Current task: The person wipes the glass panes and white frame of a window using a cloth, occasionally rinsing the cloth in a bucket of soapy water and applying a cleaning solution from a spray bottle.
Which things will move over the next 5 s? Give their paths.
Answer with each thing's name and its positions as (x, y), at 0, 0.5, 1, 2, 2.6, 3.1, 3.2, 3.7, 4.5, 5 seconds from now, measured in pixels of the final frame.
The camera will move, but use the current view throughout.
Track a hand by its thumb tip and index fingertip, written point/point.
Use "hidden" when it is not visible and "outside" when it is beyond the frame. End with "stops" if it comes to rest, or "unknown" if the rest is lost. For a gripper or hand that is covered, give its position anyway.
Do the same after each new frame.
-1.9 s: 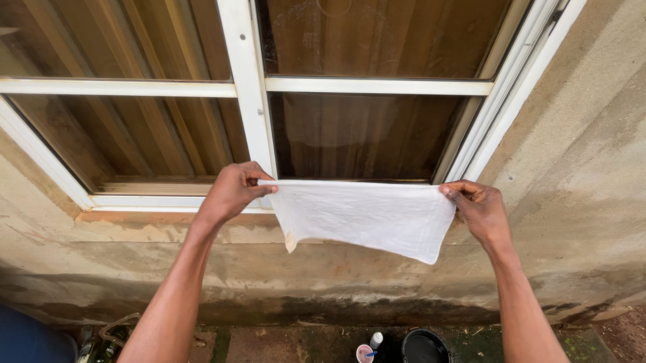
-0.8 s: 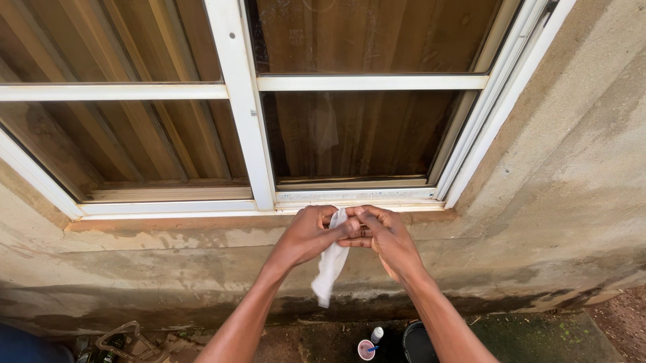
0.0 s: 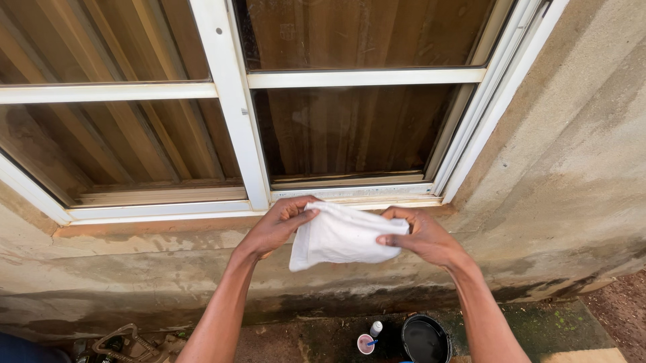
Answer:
white cloth: (345, 236) (344, 274) (349, 275) (346, 259) (342, 257) (346, 246) (349, 245) (362, 211) outside outside
left hand: (320, 212)/(327, 209) (330, 262)/(331, 258) (327, 268)/(321, 267) (317, 252)/(312, 238) (336, 248)/(339, 242) (330, 222)/(337, 226) (332, 222)/(326, 223) (349, 188)/(351, 186) outside outside
right hand: (378, 248)/(381, 238) (378, 254)/(365, 259) (379, 263)/(381, 263) (376, 246)/(377, 255) (376, 246)/(355, 249) (367, 239)/(356, 235) (368, 237)/(359, 232) (378, 206)/(373, 197) outside outside

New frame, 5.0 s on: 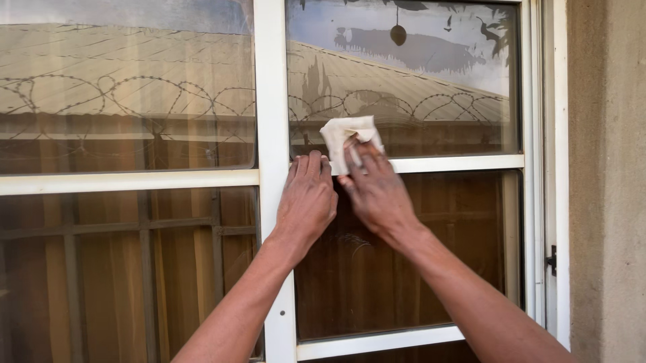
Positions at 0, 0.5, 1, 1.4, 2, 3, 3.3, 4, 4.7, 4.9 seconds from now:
white cloth: (351, 139) (364, 108) (327, 141) (321, 138) (318, 137) (508, 129) (443, 143) (440, 124) (421, 116) (415, 95)
left hand: (330, 189)/(322, 160) (328, 198)/(319, 165) (333, 199)/(322, 169) (326, 204)/(316, 172) (332, 204)/(313, 177) (338, 203)/(313, 175) (367, 193)/(346, 164) (374, 194)/(362, 161) (349, 184)/(344, 162) (350, 185)/(344, 163)
right hand: (342, 182)/(349, 149) (353, 146)/(353, 127) (333, 172)/(320, 140) (323, 173)/(304, 149) (319, 170)/(303, 149) (498, 151)/(494, 123) (418, 183)/(431, 145) (424, 156)/(422, 124) (383, 152)/(392, 115) (389, 115)/(412, 96)

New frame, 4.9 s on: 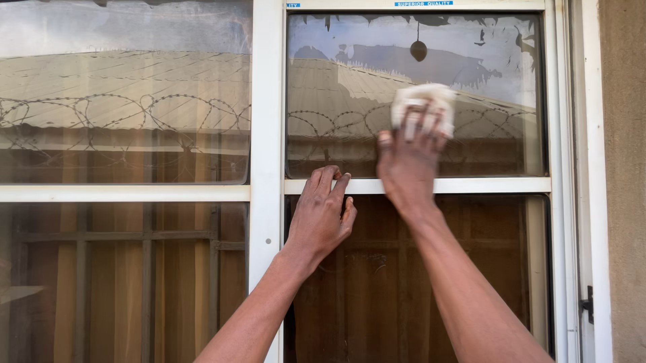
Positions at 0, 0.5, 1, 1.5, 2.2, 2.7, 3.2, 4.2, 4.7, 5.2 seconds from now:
white cloth: (423, 110) (510, 144) (429, 97) (518, 137) (514, 121) (518, 19) (521, 23) (298, 26) (318, 95) (348, 64)
left hand: (348, 201)/(344, 178) (348, 199)/(343, 174) (350, 192)/(346, 175) (353, 190)/(347, 177) (368, 183)/(360, 173) (365, 183)/(360, 180) (324, 192)/(318, 176) (278, 176)/(296, 140) stops
right hand: (393, 131)/(421, 111) (478, 169)/(496, 135) (391, 130)/(411, 95) (487, 167)/(513, 135) (479, 150)/(507, 115) (484, 49)/(509, 14) (482, 44)/(502, 17) (297, 51)/(288, 30) (325, 133)/(312, 109) (319, 96)/(332, 61)

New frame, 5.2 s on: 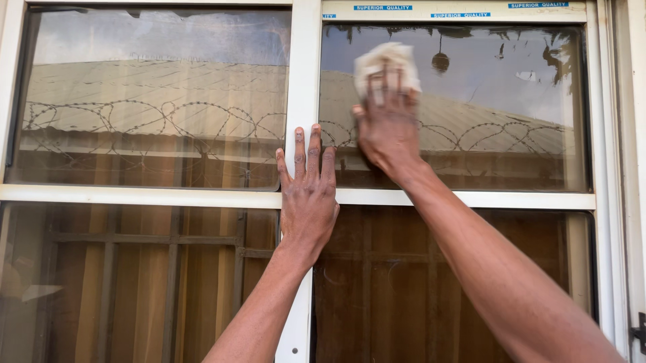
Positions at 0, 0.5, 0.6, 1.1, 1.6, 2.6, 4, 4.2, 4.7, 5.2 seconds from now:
white cloth: (387, 73) (374, 69) (409, 67) (561, 74) (427, 32) (474, 35) (377, 178) (336, 173) (343, 240) outside
left hand: (312, 184)/(329, 148) (314, 185)/(332, 153) (312, 187)/(329, 155) (312, 193)/(329, 159) (307, 188)/(329, 158) (307, 188)/(327, 158) (299, 194)/(309, 149) (295, 193)/(305, 155) (303, 242)/(304, 210) outside
right hand: (356, 104)/(370, 69) (357, 109)/(359, 74) (386, 103)/(394, 70) (514, 86)/(552, 66) (378, 56)/(414, 24) (448, 58)/(463, 29) (350, 223)/(365, 184) (323, 218)/(319, 184) (365, 284)/(341, 257) outside

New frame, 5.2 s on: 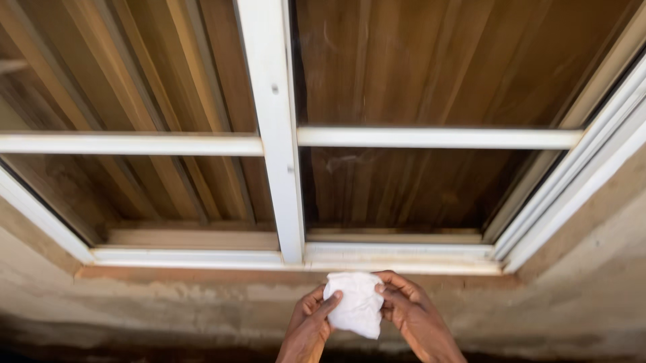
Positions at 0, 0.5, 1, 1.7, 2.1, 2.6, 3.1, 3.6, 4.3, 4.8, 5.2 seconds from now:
white cloth: (354, 302) (352, 306) (370, 318) (387, 314) (415, 316) (382, 339) (381, 340) (382, 339) (365, 324) (358, 311) (361, 233)
left hand: (338, 289)/(348, 283) (344, 310)/(352, 314) (377, 334)/(366, 333) (341, 298)/(334, 315) (369, 323)/(370, 320) (340, 314)/(378, 319) (366, 325)/(373, 327) (368, 320)/(366, 316) (356, 305)/(359, 307) (345, 285)/(353, 294) (344, 212)/(347, 222)
right hand: (379, 282)/(368, 283) (355, 321)/(359, 311) (387, 316)/(382, 310) (436, 300)/(430, 304) (423, 309)/(419, 308) (394, 320)/(388, 327) (392, 319)/(389, 323) (386, 330)/(384, 328) (381, 311)/(369, 307) (370, 300)/(359, 298) (376, 227)/(368, 219)

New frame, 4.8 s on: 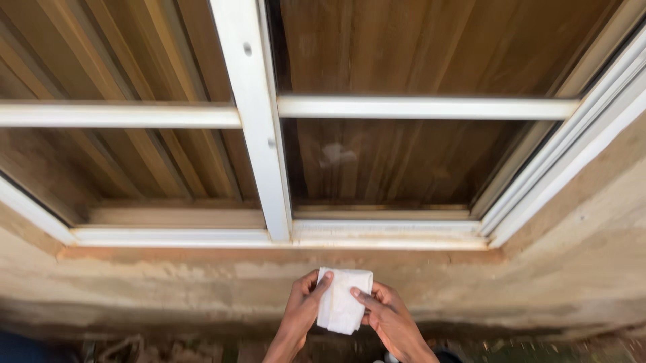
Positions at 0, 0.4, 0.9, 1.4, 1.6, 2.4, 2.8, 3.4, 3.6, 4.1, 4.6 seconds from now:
white cloth: (343, 299) (345, 220) outside hidden hidden hidden outside outside (258, 49) (279, 133) (246, 49)
left hand: (329, 273)/(338, 281) (327, 198)/(330, 208) outside unknown
right hand: (355, 289)/(344, 285) (361, 213)/(354, 204) outside unknown

